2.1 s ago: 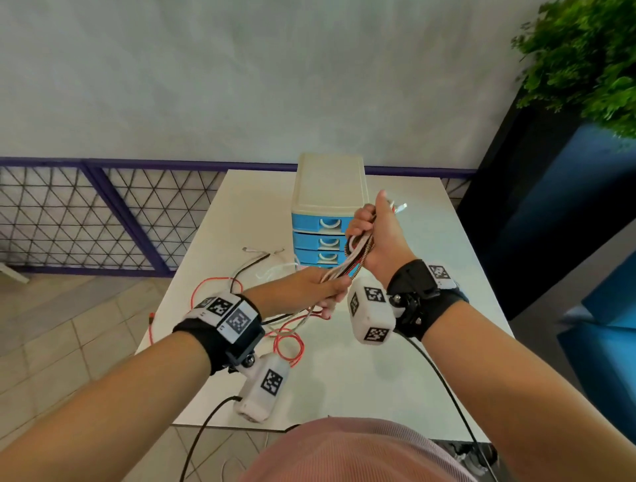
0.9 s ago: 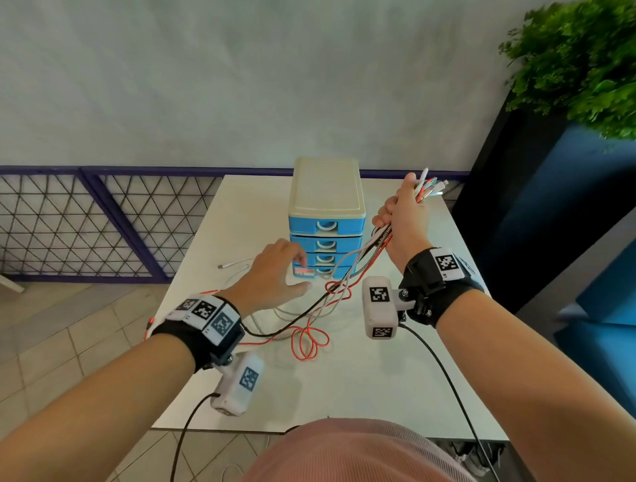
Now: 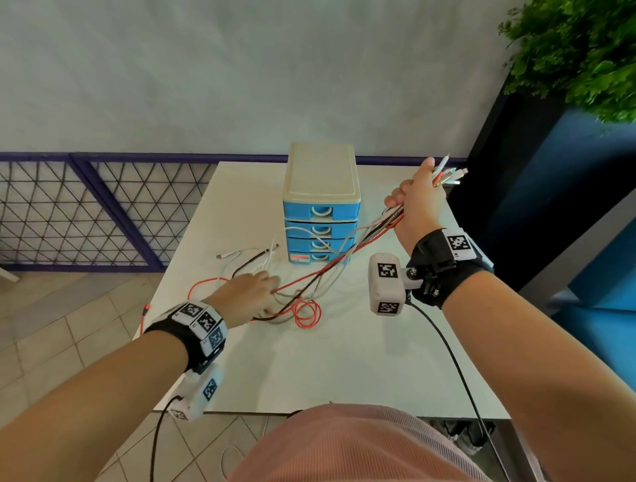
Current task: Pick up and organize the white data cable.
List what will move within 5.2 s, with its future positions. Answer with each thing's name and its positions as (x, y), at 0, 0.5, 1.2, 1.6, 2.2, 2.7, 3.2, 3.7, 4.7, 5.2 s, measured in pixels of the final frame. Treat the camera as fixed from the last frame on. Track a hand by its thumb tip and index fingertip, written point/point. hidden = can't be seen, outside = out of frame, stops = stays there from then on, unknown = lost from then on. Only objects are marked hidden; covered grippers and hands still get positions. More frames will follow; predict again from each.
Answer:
bundle of white, red and black cables: (363, 241) (356, 245) (363, 245) (369, 254) (363, 273) (354, 257) (345, 252) (354, 251) (342, 242) (359, 261)
left hand: (257, 305)/(268, 308) (342, 234)/(338, 226) (344, 253)/(338, 280) (342, 239)/(328, 247) (351, 263)/(334, 224) (322, 270)/(320, 263) (255, 276)/(260, 275) (340, 237)/(337, 277) (318, 240)/(310, 264) (327, 252)/(322, 268)
right hand: (426, 158)/(414, 184) (378, 162)/(375, 190) (398, 159)/(390, 186) (350, 197)/(350, 211) (327, 230)/(330, 258) (336, 257)/(337, 266) (359, 250)/(359, 258) (336, 265)/(336, 273) (326, 254)/(327, 263) (341, 224)/(335, 245)

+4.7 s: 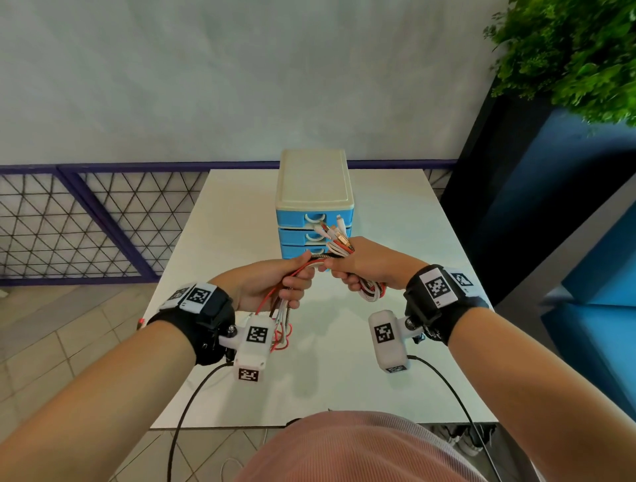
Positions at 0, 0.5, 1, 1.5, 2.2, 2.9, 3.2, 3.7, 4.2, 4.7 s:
bundle of white, red and black cables: (336, 250) (354, 268) (346, 266) (353, 247) (355, 233) (348, 230) (340, 220) (337, 221) (359, 229) (375, 226)
left hand: (312, 249)/(304, 273) (322, 260)/(317, 277) (327, 276)/(327, 262) (350, 292)/(341, 312) (298, 269)/(298, 261) (281, 256)/(271, 272) (306, 278)/(291, 263) (305, 266)/(295, 276) (285, 289)/(273, 300) (244, 306)/(239, 318)
right hand: (321, 263)/(322, 271) (335, 231)/(329, 253) (311, 240)/(312, 253) (354, 197)/(355, 212) (379, 183)/(385, 198) (358, 176)/(366, 192) (366, 166)/(371, 181) (357, 167)/(360, 183) (391, 172)/(393, 184) (416, 172)/(416, 176)

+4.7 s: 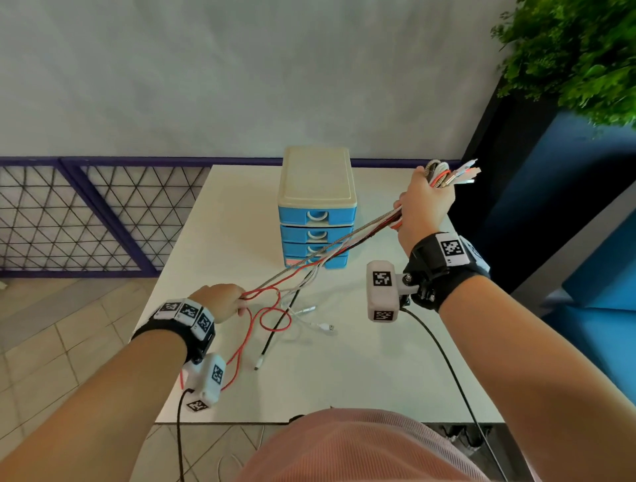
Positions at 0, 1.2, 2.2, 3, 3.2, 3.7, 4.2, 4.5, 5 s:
bundle of white, red and black cables: (378, 225) (366, 223) (357, 246) (368, 256) (380, 242) (375, 245) (373, 251) (373, 247) (350, 255)
left hand: (244, 302)/(239, 314) (352, 239)/(340, 274) (334, 238)/(330, 234) (321, 256)/(315, 235) (285, 265)/(277, 269) (310, 302)/(309, 242) (335, 250)/(314, 266) (315, 239)/(314, 256) (345, 232)/(343, 246)
right hand: (421, 171)/(420, 175) (380, 161)/(381, 187) (333, 211)/(327, 221) (325, 237)/(332, 248) (351, 221)/(348, 228) (348, 229)/(341, 229) (340, 240)/(333, 236) (348, 229)/(341, 228) (335, 231)/(332, 247)

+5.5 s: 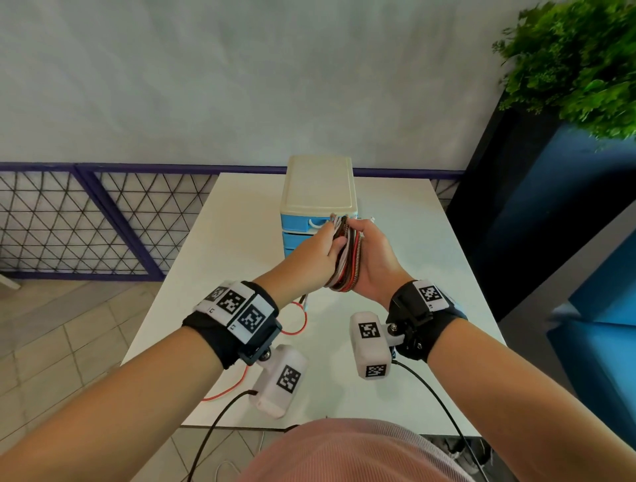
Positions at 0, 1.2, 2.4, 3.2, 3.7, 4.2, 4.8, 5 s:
bundle of white, red and black cables: (347, 256) (353, 232) (382, 230) (363, 230) (361, 221) (372, 228) (370, 234) (364, 233)
left hand: (346, 233)/(346, 227) (346, 287)/(338, 301) (278, 295)/(288, 314) (278, 251)/(288, 255) (325, 233)/(328, 276) (325, 266)/(321, 283) (320, 279)/(322, 295) (336, 259)/(347, 284)
right hand: (349, 223)/(326, 230) (357, 197)/(356, 203) (388, 189)/(391, 199) (365, 186)/(372, 194) (364, 176)/(372, 186) (372, 185)/(380, 193) (363, 200)/(368, 204) (359, 197)/(362, 201)

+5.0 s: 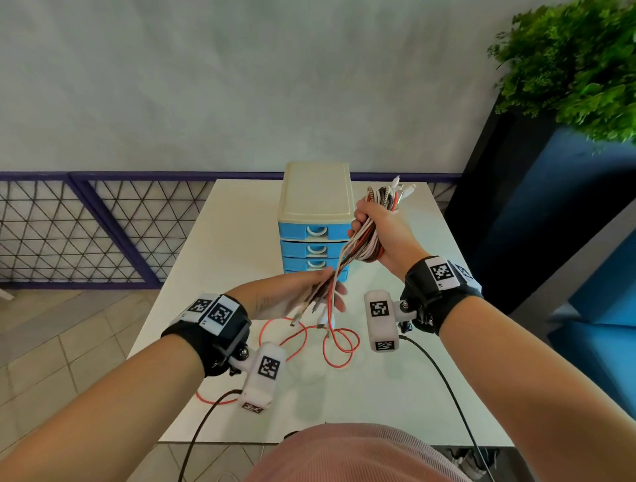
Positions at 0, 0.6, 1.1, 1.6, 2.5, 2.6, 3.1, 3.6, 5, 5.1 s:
bundle of white, red and black cables: (363, 241) (357, 237) (361, 235) (353, 261) (336, 278) (335, 278) (355, 265) (335, 279) (363, 240) (366, 239)
left hand: (335, 269)/(346, 293) (341, 265)/(342, 275) (325, 267)/(329, 294) (327, 279)/(315, 275) (330, 284)/(325, 218) (330, 283)/(325, 219) (298, 250)/(307, 255) (334, 268)/(332, 267) (309, 240)/(324, 249) (309, 250)/(319, 252)
right hand: (357, 205)/(360, 209) (357, 201)/(356, 209) (363, 198)/(367, 205) (330, 240)/(328, 249) (304, 257)/(303, 260) (304, 261)/(305, 262) (334, 238)/(333, 242) (312, 247)/(302, 251) (361, 216)/(359, 220) (365, 213)/(362, 217)

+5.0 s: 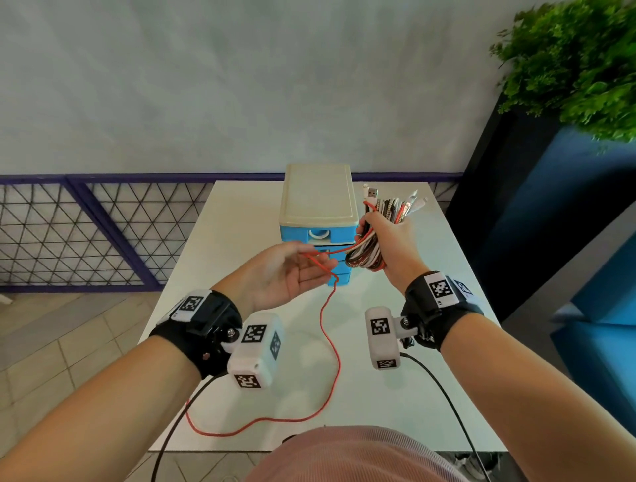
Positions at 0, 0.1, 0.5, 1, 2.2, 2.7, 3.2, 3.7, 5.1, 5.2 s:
bundle of white, red and black cables: (368, 244) (370, 243) (388, 231) (376, 238) (374, 264) (359, 272) (382, 237) (353, 265) (388, 241) (392, 238)
left hand: (313, 244)/(328, 254) (312, 255)/(322, 257) (288, 301)/(282, 325) (342, 277)/(342, 295) (307, 246)/(314, 256) (358, 257)/(356, 268) (325, 318)/(320, 333) (327, 251)/(323, 257) (343, 297)/(342, 313) (337, 317)/(335, 335)
right hand: (365, 220)/(363, 224) (369, 217)/(366, 221) (393, 201)/(390, 203) (374, 212)/(374, 215) (356, 237)/(355, 242) (333, 237)/(326, 246) (380, 203)/(378, 210) (332, 244)/(331, 246) (389, 209)/(388, 216) (393, 203)/(390, 210)

